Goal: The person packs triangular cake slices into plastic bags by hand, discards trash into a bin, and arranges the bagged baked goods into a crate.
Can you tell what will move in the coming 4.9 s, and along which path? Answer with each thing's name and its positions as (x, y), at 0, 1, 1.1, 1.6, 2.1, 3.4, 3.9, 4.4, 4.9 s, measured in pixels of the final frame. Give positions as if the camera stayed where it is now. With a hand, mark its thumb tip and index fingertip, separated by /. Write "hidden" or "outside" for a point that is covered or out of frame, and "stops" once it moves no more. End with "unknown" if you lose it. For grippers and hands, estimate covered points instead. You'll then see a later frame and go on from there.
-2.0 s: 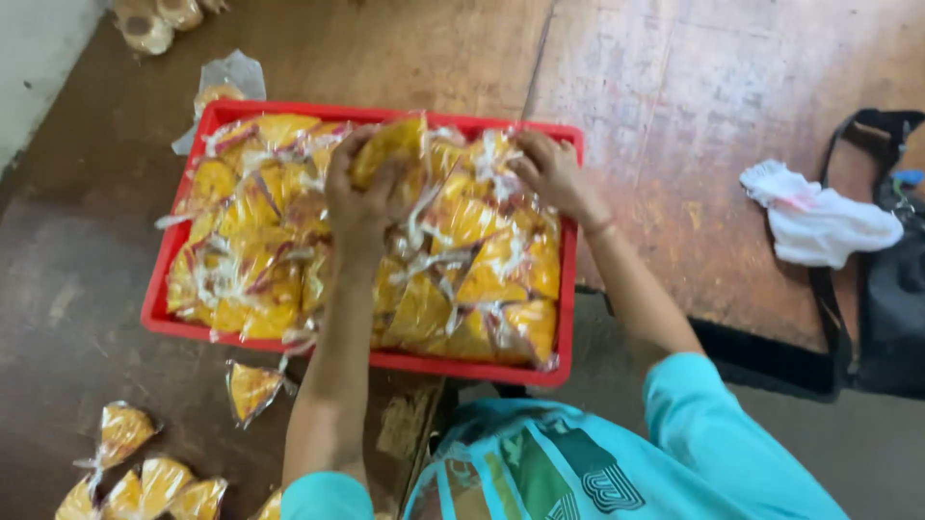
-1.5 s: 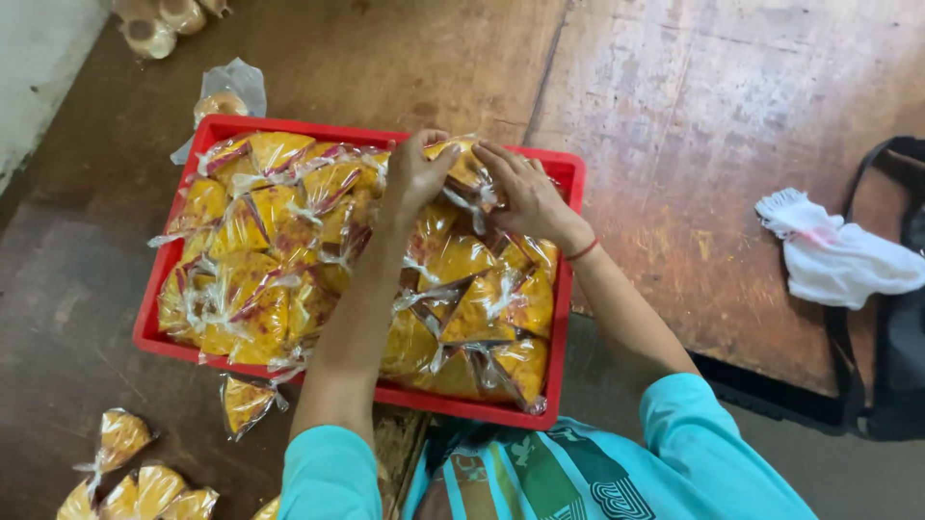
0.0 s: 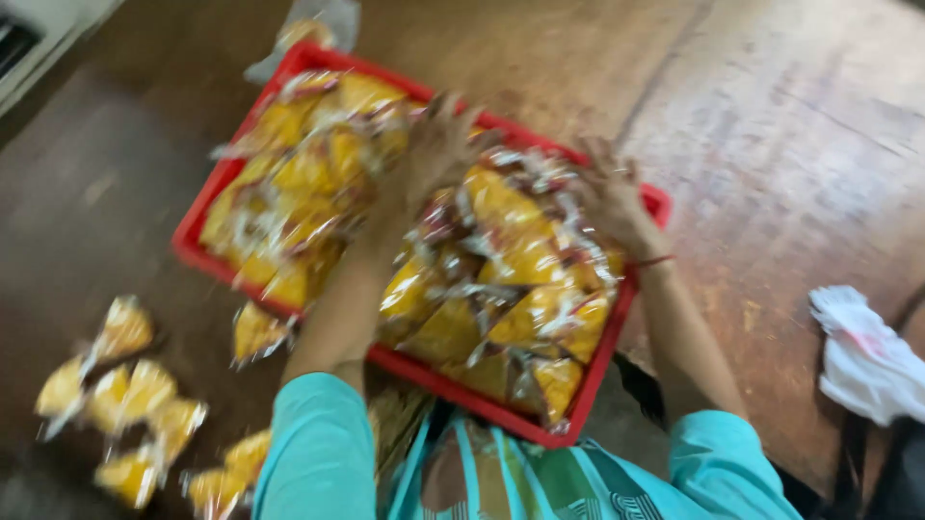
bagged triangular cake slice: (257, 332) (230, 339) (231, 331) (168, 245) hidden hidden hidden hidden hidden
bagged triangular cake slice: (250, 455) (260, 469) (246, 476) (219, 435) (177, 227) hidden hidden hidden hidden
bagged triangular cake slice: (214, 493) (214, 493) (214, 493) (214, 493) (214, 493) (228, 452) (242, 461) (177, 395) (183, 364)
bagged triangular cake slice: (176, 426) (176, 426) (176, 426) (176, 426) (176, 426) (176, 426) (176, 426) (182, 395) (203, 366)
bagged triangular cake slice: (149, 390) (149, 390) (149, 390) (149, 390) (149, 390) (149, 390) (231, 339) (185, 338) (212, 347)
bagged triangular cake slice: (124, 329) (124, 329) (124, 329) (124, 329) (124, 329) (124, 329) (124, 329) (144, 326) (206, 321)
left hand: (499, 145)/(477, 117) (274, 473)/(239, 453) (265, 482)/(229, 459) (242, 433)/(218, 414) (253, 238)/(160, 212) (248, 454)/(198, 458) (258, 463)/(236, 460) (202, 403)/(142, 396) (216, 380)/(146, 349)
right hand: (574, 191)/(572, 164) (245, 359)/(213, 334) (241, 343)/(226, 328) (196, 257)/(169, 247) (226, 225)/(202, 179) (160, 338)/(132, 323) (193, 353)/(185, 343) (152, 350)/(135, 324) (172, 317)/(188, 287)

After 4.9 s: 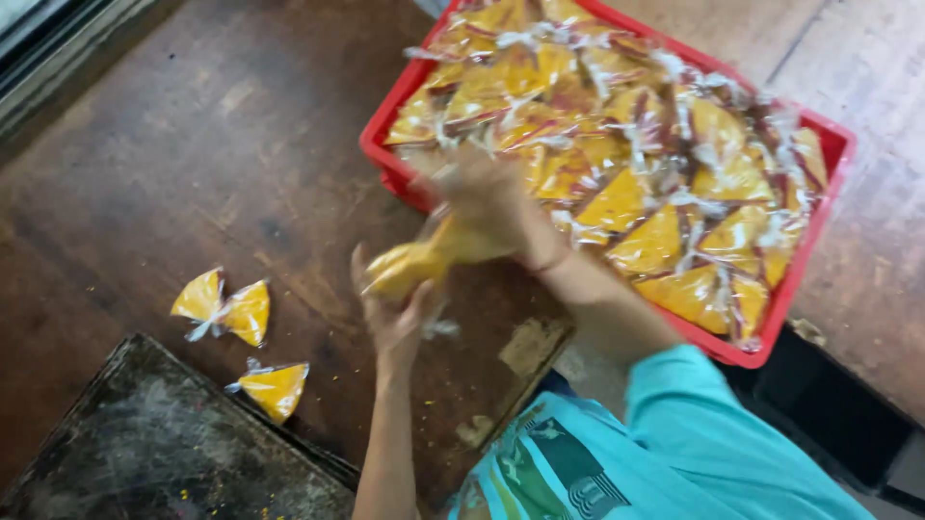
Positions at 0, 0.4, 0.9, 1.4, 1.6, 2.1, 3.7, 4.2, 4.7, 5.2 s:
bagged triangular cake slice: (405, 266) (569, 171) (588, 111) hidden hidden hidden hidden hidden hidden hidden
bagged triangular cake slice: (400, 277) (568, 175) (589, 119) hidden hidden hidden hidden hidden hidden hidden
bagged triangular cake slice: (199, 296) (199, 296) (199, 296) (199, 296) (199, 296) (199, 296) (199, 296) (299, 291) (537, 237) (725, 189)
bagged triangular cake slice: (275, 389) (275, 389) (275, 389) (275, 389) (257, 409) (354, 369) (373, 361) (360, 368) (404, 290) (751, 68)
left hand: (434, 285)/(364, 249) (620, 203)/(577, 137) (628, 124)/(566, 70) (316, 305)/(250, 322) (302, 341)/(242, 359) (401, 360)/(379, 351) (405, 362)/(380, 343) (382, 371)/(360, 350) (408, 298)/(392, 281) (711, 128)/(745, 90)
right hand: (440, 202)/(444, 179) (568, 118)/(577, 60) (599, 107)/(585, 61) (499, 98)/(478, 68) (408, 164)/(388, 149) (261, 337)/(219, 309) (278, 238)/(253, 226) (276, 322)/(250, 309) (565, 253)/(548, 228) (730, 201)/(744, 152)

